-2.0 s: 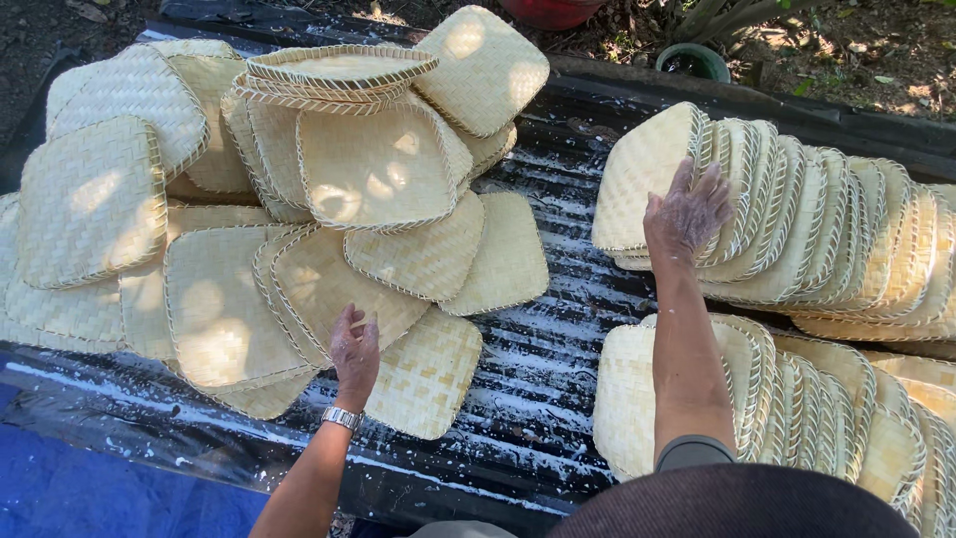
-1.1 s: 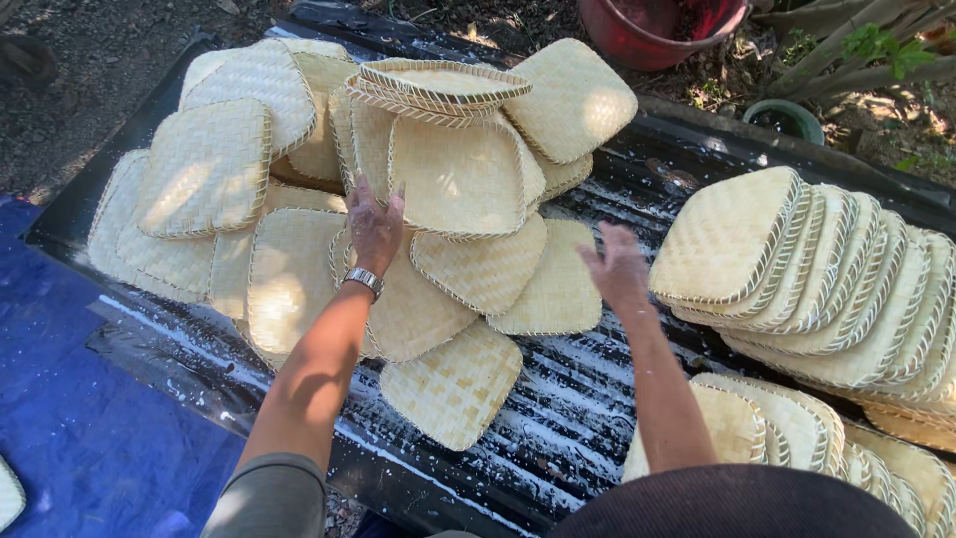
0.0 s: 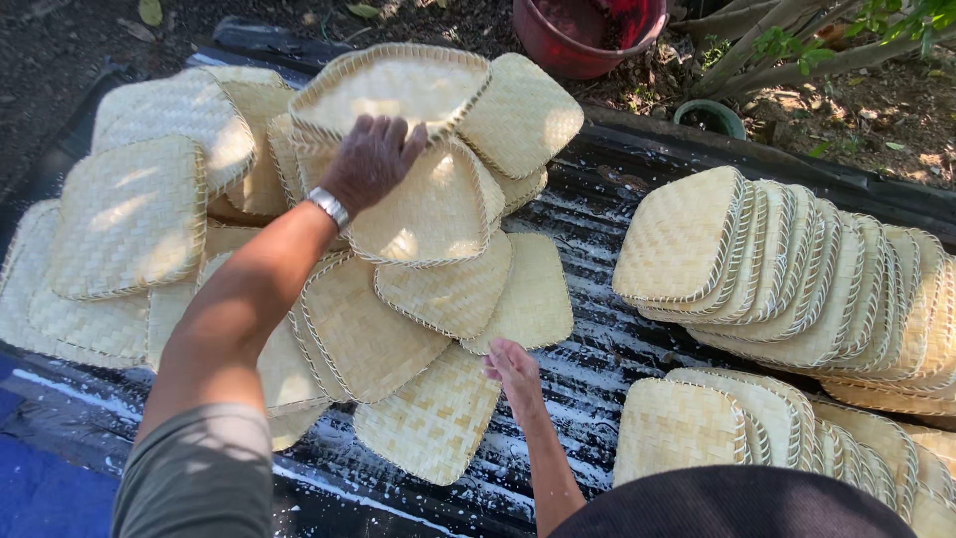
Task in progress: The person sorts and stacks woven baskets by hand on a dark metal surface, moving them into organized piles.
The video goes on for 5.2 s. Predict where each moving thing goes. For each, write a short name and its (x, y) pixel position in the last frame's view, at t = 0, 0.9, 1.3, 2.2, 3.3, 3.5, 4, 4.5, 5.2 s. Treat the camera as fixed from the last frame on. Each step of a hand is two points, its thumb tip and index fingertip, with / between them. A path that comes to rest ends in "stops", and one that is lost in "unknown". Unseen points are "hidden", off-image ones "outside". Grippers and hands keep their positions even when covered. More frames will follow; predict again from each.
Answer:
nested bunch of small woven baskets: (391, 94) (454, 303) (481, 353) (554, 449) (566, 424) (585, 430) (649, 431) (606, 422) (634, 421)
left hand: (402, 153)/(417, 126) (403, 319)/(355, 275) (423, 357)/(406, 348) (497, 455)/(494, 409) (523, 467)/(512, 441) (558, 510)/(561, 467) (608, 508)/(613, 452) (619, 480)/(633, 457) (664, 498)/(642, 408)
right hand: (497, 344)/(490, 340) (499, 360)/(501, 333) (539, 394)/(522, 375) (594, 510)/(635, 448) (620, 500)/(594, 463) (610, 478)/(622, 449) (676, 496)/(705, 469) outside outside

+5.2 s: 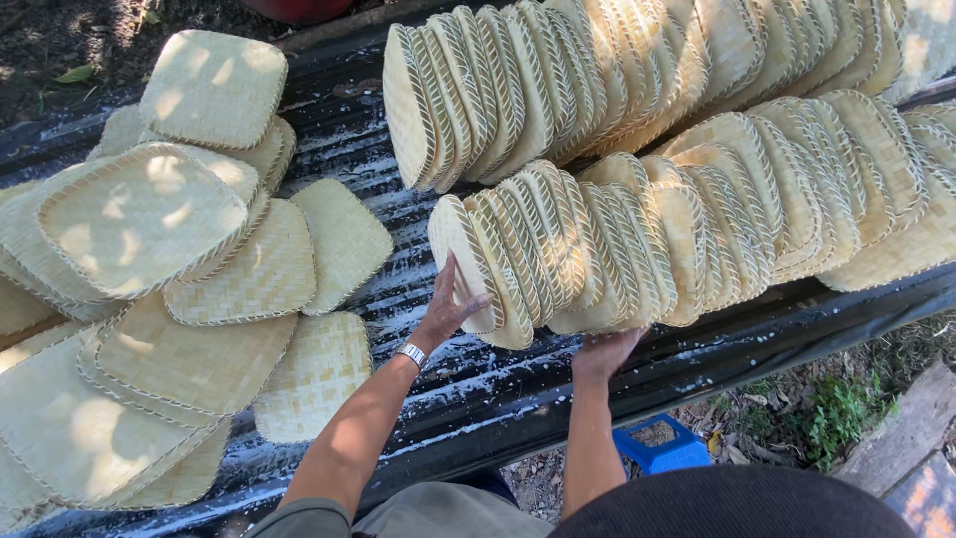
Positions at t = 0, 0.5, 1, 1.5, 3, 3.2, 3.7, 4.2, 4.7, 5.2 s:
nested bunch of small woven baskets: (478, 269) (478, 267) (478, 266) (481, 260) (381, 311) stops
nested bunch of large woven baskets: (143, 218) (143, 218) (143, 218) (143, 218) (143, 218) (143, 218) (144, 201) (192, 172) (186, 186) (231, 248)
left hand: (488, 302)/(449, 252) (484, 297)/(449, 248) (491, 285)/(455, 246) (489, 287)/(450, 247) (378, 283)/(351, 268) (189, 272)/(141, 280) (140, 248)/(136, 244) (131, 256)/(122, 243) (168, 214)/(150, 212) (166, 291)/(150, 271)
right hand: (640, 329)/(628, 310) (717, 315)/(699, 284) (750, 269)/(730, 235) (722, 262)/(711, 253) (448, 360)/(449, 351) (380, 322)/(385, 319) (196, 246)/(189, 224) (259, 155)/(261, 153) (249, 195)/(259, 188) (329, 252)/(323, 241)

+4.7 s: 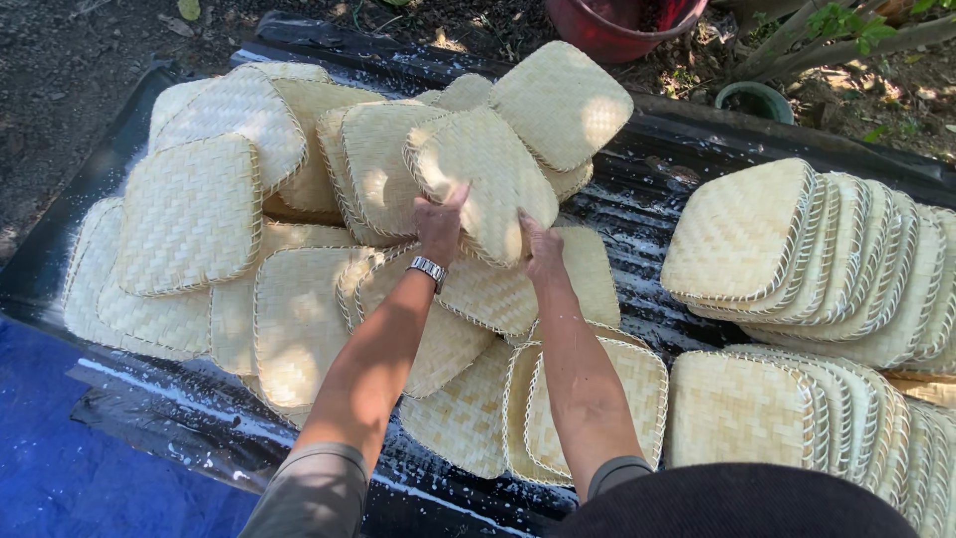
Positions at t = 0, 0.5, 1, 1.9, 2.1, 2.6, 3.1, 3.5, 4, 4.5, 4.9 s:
nested bunch of small woven baskets: (586, 407) (586, 407) (586, 407) (593, 426) (624, 427) (675, 451) (732, 486) (722, 486) (661, 448) stops
nested bunch of large woven baskets: (481, 179) (513, 278) (695, 359) (760, 470) (760, 470) (760, 470) (760, 470) (760, 470) hidden hidden hidden
small square woven basket: hidden hidden (498, 274) (498, 274) (498, 274) (498, 274) (498, 274) (498, 274) (504, 264) (518, 258) (537, 258)
left hand: (462, 200)/(448, 188) (461, 298)/(454, 267) (494, 378)/(492, 373) (535, 399)/(521, 378) (604, 439)/(598, 395) (666, 506)/(658, 414) (661, 503)/(661, 415) (641, 460)/(626, 387) (474, 278)/(436, 244) (485, 275)/(447, 251) (495, 289)/(485, 281)
right hand: (521, 217)/(527, 212) (589, 337)/(575, 312) (688, 453)/(730, 444) (613, 465)/(654, 458) (632, 468)/(628, 447) (684, 536)/(657, 502) (624, 515)/(610, 508) (609, 505)/(597, 491) (568, 359)/(572, 351) (574, 318)/(581, 308) (579, 321)/(574, 307)

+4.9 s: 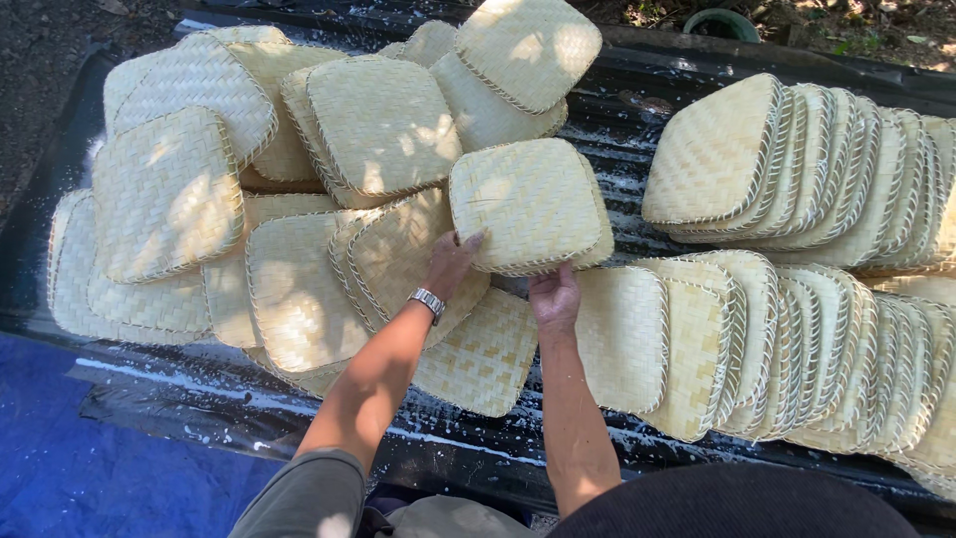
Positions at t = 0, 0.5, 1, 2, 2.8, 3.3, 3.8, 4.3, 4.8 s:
small square woven basket: (523, 205) (526, 228) (682, 154) (605, 187) stops
small pale woven basket: (575, 232) (543, 260) (742, 158) (692, 189) stops
nested bunch of tan woven baskets: (400, 266) (400, 266) (400, 266) (400, 266) (440, 253) (515, 328) (541, 313) (579, 356) (613, 357)
checkered yellow woven basket: (475, 353) (475, 353) (475, 353) (475, 353) (493, 340) (646, 337) (648, 342) (636, 344) (662, 353)
left hand: (484, 237)/(474, 232) (490, 251)/(482, 245) (613, 207)/(596, 195) (402, 317)/(380, 296) (434, 269)/(379, 254) (465, 320)/(461, 284) (523, 313)/(521, 258) (597, 384)/(627, 402) (608, 353)/(587, 315)
right hand: (569, 262)/(564, 249) (592, 253)/(586, 246) (694, 200)/(742, 201) (497, 368)/(514, 359) (521, 348)/(531, 342) (650, 354)/(680, 346) (654, 358)/(681, 350) (659, 375)/(684, 346) (653, 375)/(663, 358)

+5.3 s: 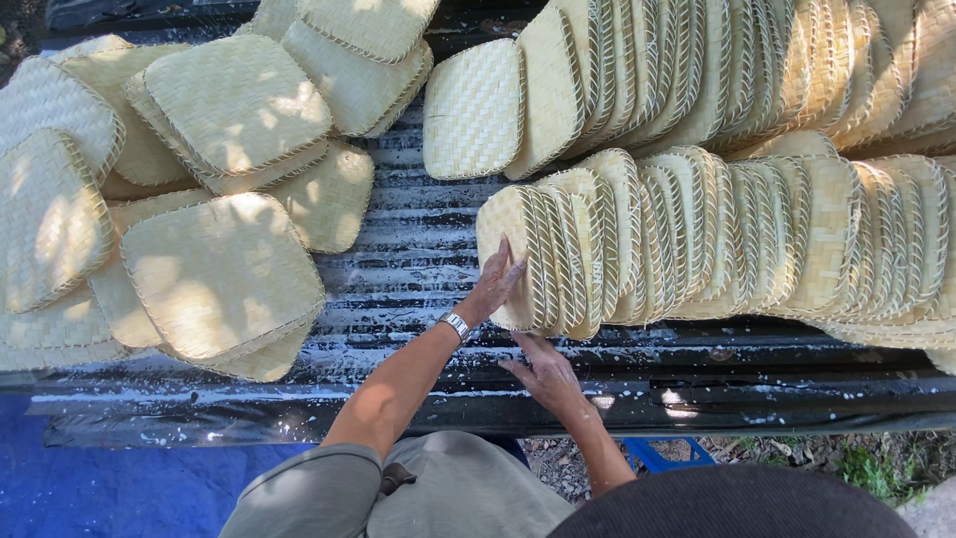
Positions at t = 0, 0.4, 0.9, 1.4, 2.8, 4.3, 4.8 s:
small square woven basket: (474, 109) (474, 109) (474, 109) (474, 109) (503, 81) (482, 78) (482, 78)
small pale woven basket: (547, 93) (547, 93) (547, 93) (542, 83) (568, 76) (581, 69) (581, 69)
nested bunch of tan woven baskets: (520, 259) (530, 261) (524, 269) (524, 268) (531, 268) (514, 270) (520, 278)
left hand: (522, 264)/(499, 236) (520, 280)/(502, 234) (514, 271)/(491, 242) (510, 268)/(489, 243) (507, 273)/(490, 238) (494, 273)/(494, 249) (329, 241)/(297, 225)
right hand: (507, 362)/(517, 338) (505, 288)/(512, 250) (513, 185)/(526, 157) (482, 141)/(525, 98) (492, 157)/(505, 123) (515, 226)/(525, 201) (424, 118)/(434, 122)

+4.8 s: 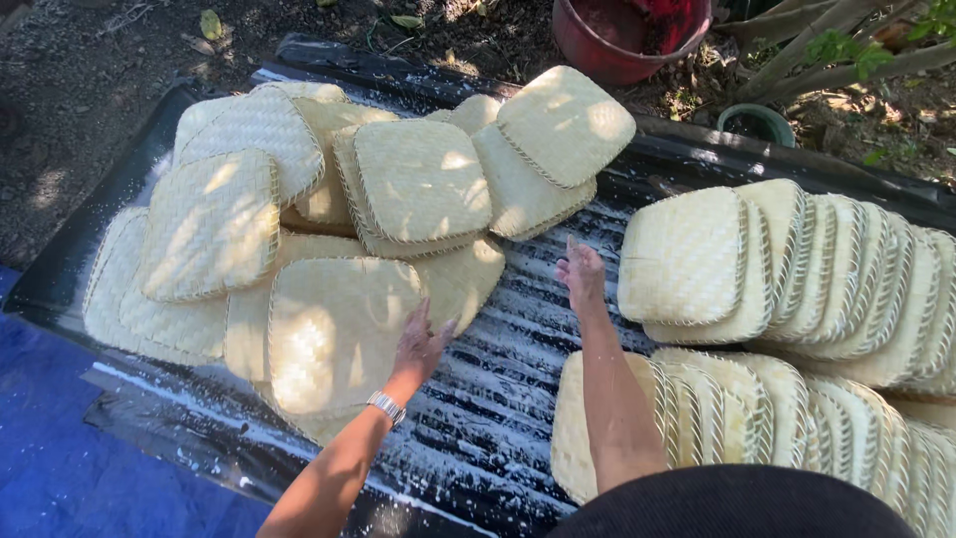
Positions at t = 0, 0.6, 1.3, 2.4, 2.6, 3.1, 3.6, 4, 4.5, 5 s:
rounded square woven basket: (565, 126) (562, 116) (524, 131) (656, 180) (672, 180) (761, 172) (761, 172) (761, 172) hidden hidden
nested bunch of pale woven baskets: (421, 182) (420, 168) (417, 163) (455, 166) (505, 170) (535, 255) (637, 225) (650, 229) (646, 218) (646, 218)
large square woven basket: (347, 335) (347, 335) (347, 335) (347, 335) (347, 335) (347, 335) (347, 335) (358, 329) (383, 357) (377, 365)
small tan woven basket: (460, 281) (460, 281) (460, 281) (460, 281) (460, 281) (460, 281) (460, 281) (460, 281) (460, 281) (450, 243)
left hand: (452, 328)/(426, 299) (397, 198)/(341, 169) (404, 188)/(336, 174) (455, 187)/(412, 161) (508, 197)/(470, 156) (522, 251)/(556, 217) (503, 280)/(496, 234) (478, 285)/(469, 255) (417, 280)/(400, 243) (331, 377)/(290, 356)
right hand: (570, 244)/(572, 246) (591, 159)/(588, 171) (546, 186)/(549, 194) (665, 219)/(720, 211) (663, 225)/(733, 196) (551, 286)/(568, 211) (628, 226)/(679, 218) (630, 231)/(665, 188) (575, 240)/(596, 209) (482, 271)/(489, 263)

